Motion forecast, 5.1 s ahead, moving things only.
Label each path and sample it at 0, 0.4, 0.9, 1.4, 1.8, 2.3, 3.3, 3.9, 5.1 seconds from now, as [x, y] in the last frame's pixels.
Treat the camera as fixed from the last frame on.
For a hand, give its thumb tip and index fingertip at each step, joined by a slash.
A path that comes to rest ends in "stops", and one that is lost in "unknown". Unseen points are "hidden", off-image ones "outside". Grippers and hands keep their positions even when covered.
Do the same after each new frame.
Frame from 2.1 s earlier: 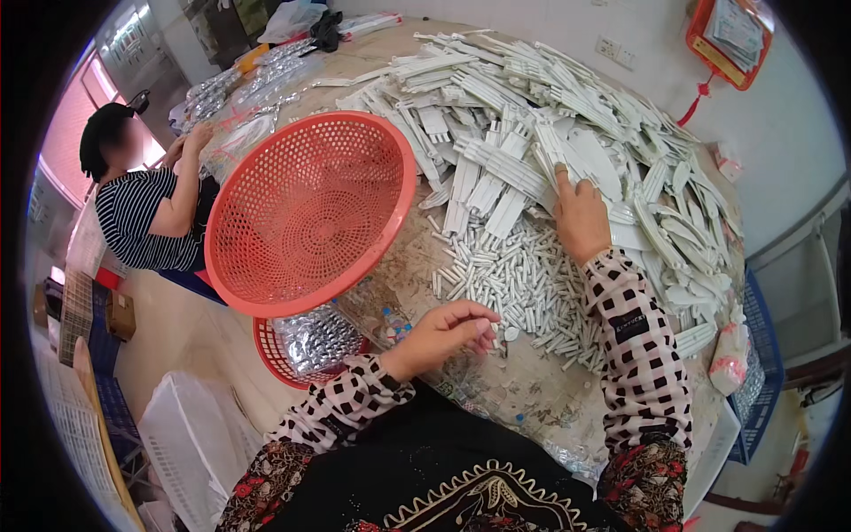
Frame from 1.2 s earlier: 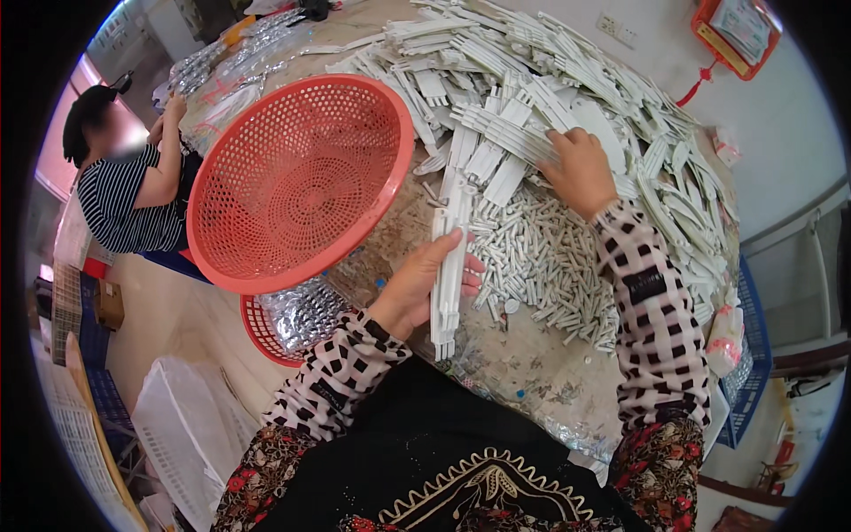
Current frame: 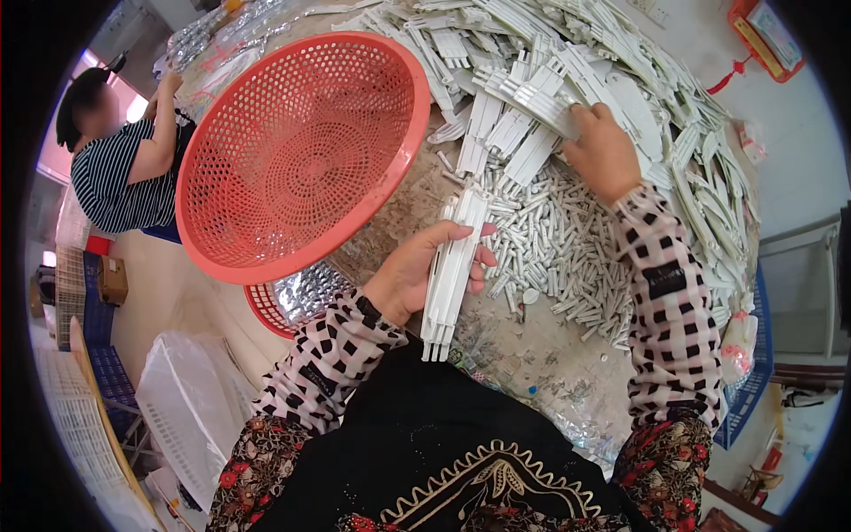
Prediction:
white ribbed plastic strip: [453, 273] [450, 276] [440, 278] [447, 280] [443, 280] [445, 278] [436, 266] hidden hidden
white ribbed plastic strip: [545, 112] [473, 265] [457, 249] [457, 266] [451, 267] [452, 278] [446, 269] hidden hidden
white ribbed plastic strip: [524, 98] [524, 98] [516, 97] [465, 270] [461, 270] [463, 266] [448, 266] hidden hidden
white ribbed plastic strip: [593, 88] [593, 88] [593, 88] [593, 88] [598, 88] [482, 290] [456, 268] [453, 226] [453, 229]
white ribbed plastic strip: [531, 153] [531, 153] [531, 153] [531, 153] [531, 153] [531, 153] [553, 146] [476, 281] [464, 274]
left hand: [466, 229]/[492, 230] [466, 216]/[504, 236] [451, 239]/[482, 237] [463, 281]/[486, 252] [456, 261]/[484, 250] [466, 278]/[486, 253] [468, 257]/[468, 218] [461, 250]/[441, 200] [473, 276]/[441, 206]
right hand: [576, 145]/[578, 111] [533, 256]/[499, 236] [567, 140]/[565, 102] [571, 155]/[547, 108] [613, 117]/[624, 82] [482, 300]/[487, 286] [551, 171]/[536, 155] [502, 316]/[479, 293] [543, 225]/[552, 205]

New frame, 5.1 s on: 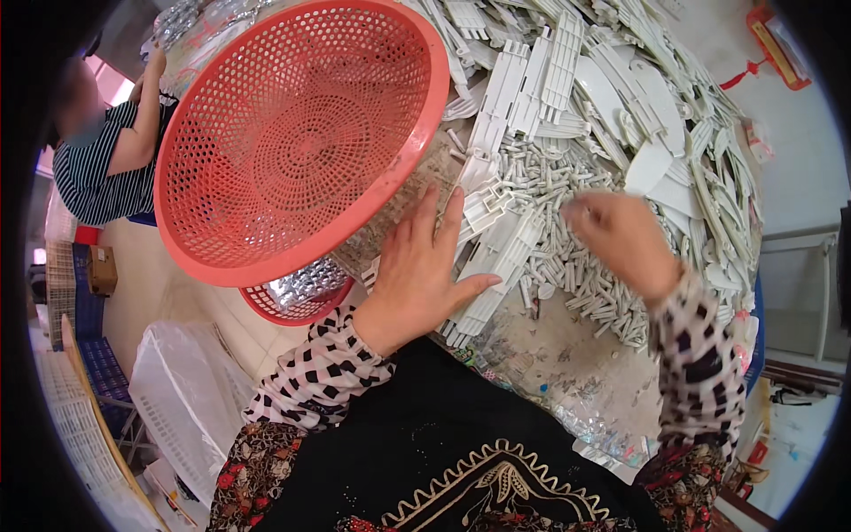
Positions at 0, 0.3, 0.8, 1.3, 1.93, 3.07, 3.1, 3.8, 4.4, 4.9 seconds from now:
white ribbed plastic strip: [468, 219] [468, 218] [449, 227] [457, 234] stops
white ribbed plastic strip: [561, 64] [572, 64] [545, 235] [516, 274] [516, 274] [516, 274] [516, 274] [516, 274] hidden hidden
white ribbed plastic strip: [499, 100] [499, 100] [499, 100] [499, 100] [521, 132] [432, 294] [438, 293] [437, 298] [481, 256] [444, 297]
white ribbed plastic strip: [531, 86] [531, 86] [531, 86] [531, 86] [543, 117] [542, 397] [543, 393] [515, 294] stops
left hand: [487, 273]/[454, 191] [490, 277]/[453, 189] [453, 265]/[439, 204] [487, 299]/[456, 209] [482, 285]/[454, 207] [411, 249]/[426, 238] [410, 251]/[423, 239] [471, 255]/[460, 231] [499, 260]/[487, 236] [502, 260]/[506, 239]
right hand: [568, 220]/[576, 198] [566, 71]/[592, 54] [538, 247]/[574, 207] [571, 112]/[543, 84] [573, 97]/[548, 84] [553, 407]/[549, 354] [560, 403]/[556, 350] [505, 318]/[540, 270] [630, 217]/[632, 198] [655, 113]/[672, 114]

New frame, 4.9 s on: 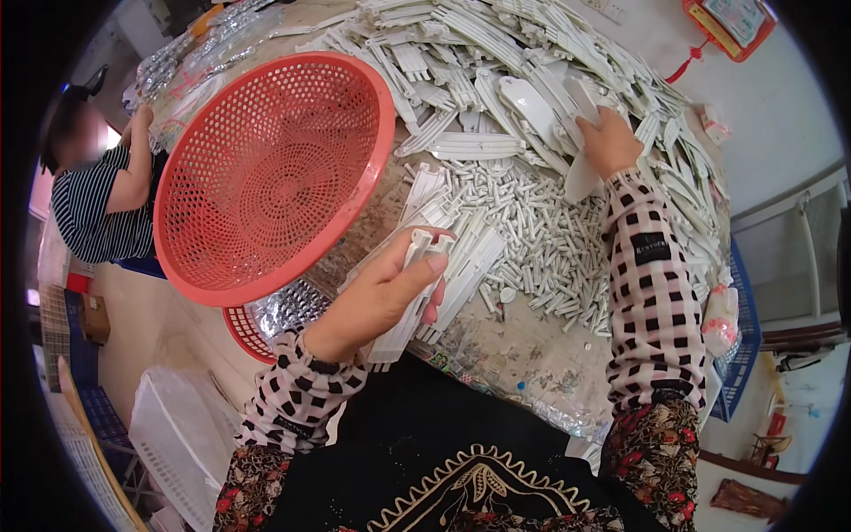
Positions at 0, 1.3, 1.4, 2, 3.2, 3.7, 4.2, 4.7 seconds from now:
white ribbed plastic strip: [406, 299] [400, 345] [402, 342] [411, 326] [382, 322] [384, 327] [383, 338] [430, 320]
smooth white oval plastic blade: [586, 104] [554, 327] [553, 337] stops
white ribbed oval plastic blade: [476, 146] [476, 146] [476, 146] [476, 146] [472, 143] [494, 147] stops
white curved plastic blade: hidden hidden hidden hidden [532, 101] [529, 114] [526, 127] [549, 142]
left hand: [443, 256]/[449, 243] [442, 346]/[433, 307] [441, 344]/[432, 306] [443, 341]/[438, 320] [401, 284]/[414, 275] [404, 294]/[416, 284] [411, 308]/[422, 294] [473, 271]/[484, 266]
right hand: [583, 116]/[601, 112] [557, 343]/[559, 317] [557, 351]/[558, 325] [586, 334]/[594, 315] [503, 155]/[506, 139] [526, 127]/[546, 108] [565, 150]/[575, 136] [593, 156]/[597, 138]

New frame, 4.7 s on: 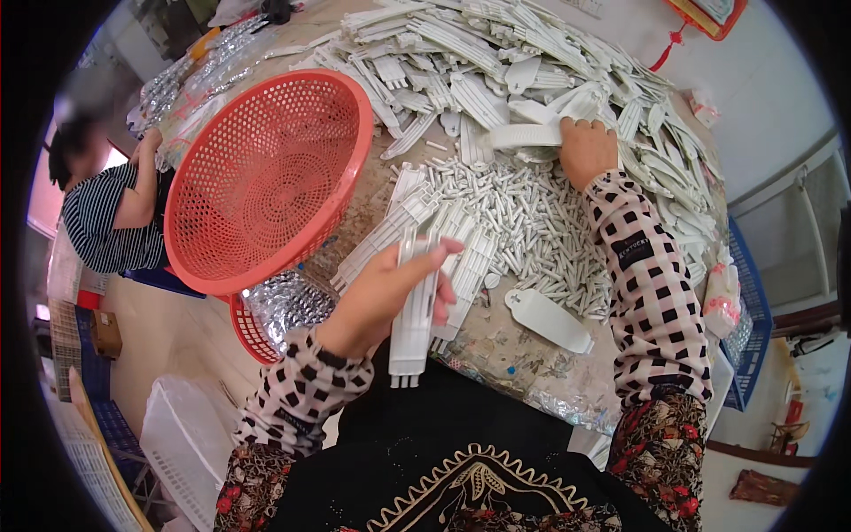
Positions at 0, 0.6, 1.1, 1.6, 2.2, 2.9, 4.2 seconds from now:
white ribbed plastic strip: [415, 309] [449, 210] [448, 272] [440, 268] [430, 264] stops
smooth white oval plastic blade: [549, 321] [549, 321] [549, 321] [541, 317] [647, 333] [643, 344] [643, 344]
white curved plastic blade: [525, 136] [532, 124] [543, 132] [543, 132] [543, 132] [543, 132] hidden
bunch of white plastic blades: hidden hidden [579, 137] [579, 137] [579, 137] [579, 137] [548, 134]
left hand: [442, 252]/[457, 250] [466, 131]/[483, 157] [479, 245]/[464, 244] [461, 249]/[452, 230] [489, 163]/[480, 145] [485, 122]/[473, 131] [499, 90]/[506, 102]
right hand: [569, 144]/[571, 127] [557, 142]/[572, 118] [549, 214]/[552, 197] [547, 338]/[545, 292] [647, 362]/[658, 320] [651, 154]/[656, 149] [567, 94]/[575, 106]

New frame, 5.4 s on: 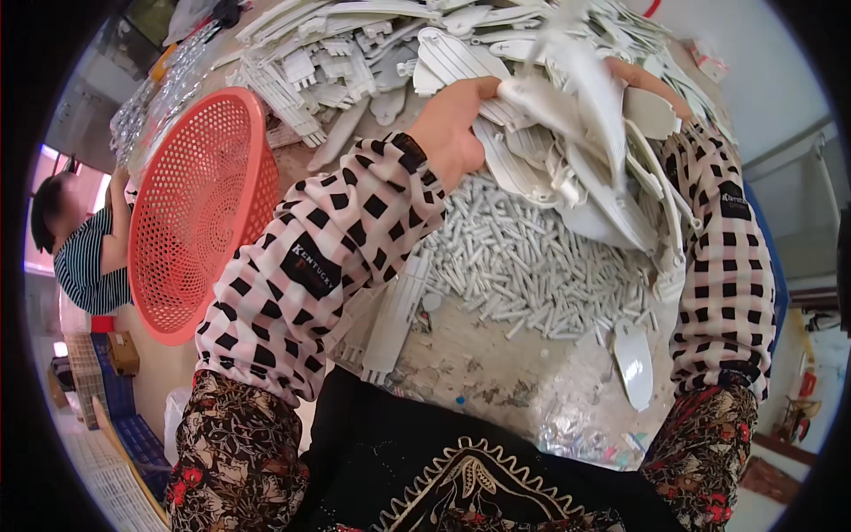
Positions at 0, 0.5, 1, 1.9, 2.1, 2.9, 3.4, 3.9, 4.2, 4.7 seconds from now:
smooth white oval plastic blade: [633, 363] [633, 363] [633, 363] [590, 379] [586, 371] [592, 387] stops
bunch of white plastic blades: [565, 133] [633, 204] [645, 244] [594, 249] stops
left hand: [509, 84]/[520, 89] [599, 164]/[602, 160] [601, 205]/[600, 191] [522, 274]/[523, 260] [507, 292]/[511, 270] [342, 309]/[346, 275] [318, 316]/[305, 281] [338, 287]/[328, 244] [364, 298]/[359, 255] [366, 293]/[356, 255]
right hand: [606, 78]/[594, 66] [667, 145]/[664, 110] [747, 252]/[752, 234] [611, 396]/[613, 378] [599, 389]/[605, 367] [469, 129]/[491, 100] [234, 48]/[247, 19] [284, 53]/[293, 32] [323, 58]/[330, 44] [388, 116]/[367, 81]

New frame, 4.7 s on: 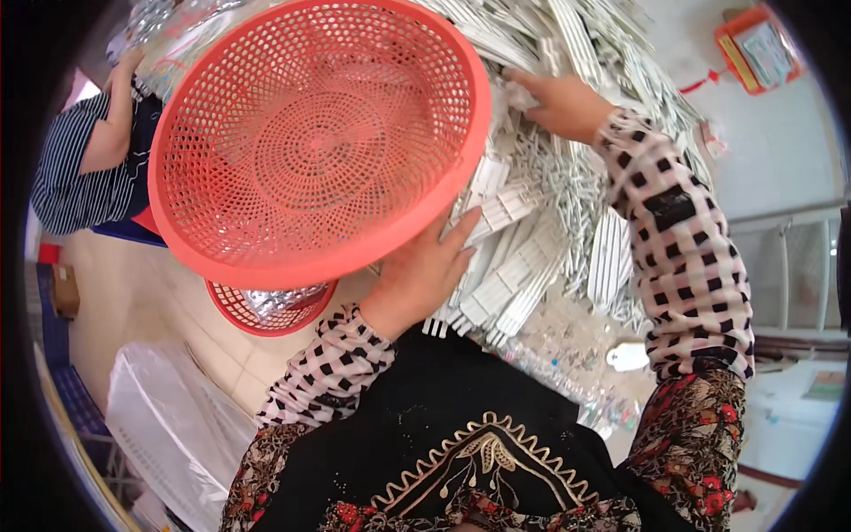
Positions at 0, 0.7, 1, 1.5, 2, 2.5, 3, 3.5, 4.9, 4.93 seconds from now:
smooth white oval plastic blade: [629, 356] [629, 356] [621, 360] [618, 362] [626, 364] [624, 379] [623, 382] [615, 379] [579, 351] [580, 351]
white ribbed plastic strip: hidden hidden [458, 210] [509, 334] [556, 356] [586, 367] [602, 381] [593, 369] [571, 342] [572, 341]
left hand: [470, 253]/[477, 212] [476, 229]/[473, 186] [478, 217]/[469, 174] [540, 289]/[543, 283] [592, 305]/[601, 323] [612, 337]/[616, 330] [621, 379]/[622, 335] [612, 373]/[617, 346] [552, 362]/[547, 348] [552, 364]/[547, 349]
right hand: [531, 108]/[515, 71] [650, 384]/[654, 369] [628, 366]/[626, 343] [618, 383]/[620, 363] [612, 366]/[636, 349] [599, 399]/[621, 355] [583, 402]/[623, 364] [586, 395]/[620, 362] [598, 337]/[600, 324] [596, 336]/[598, 323]

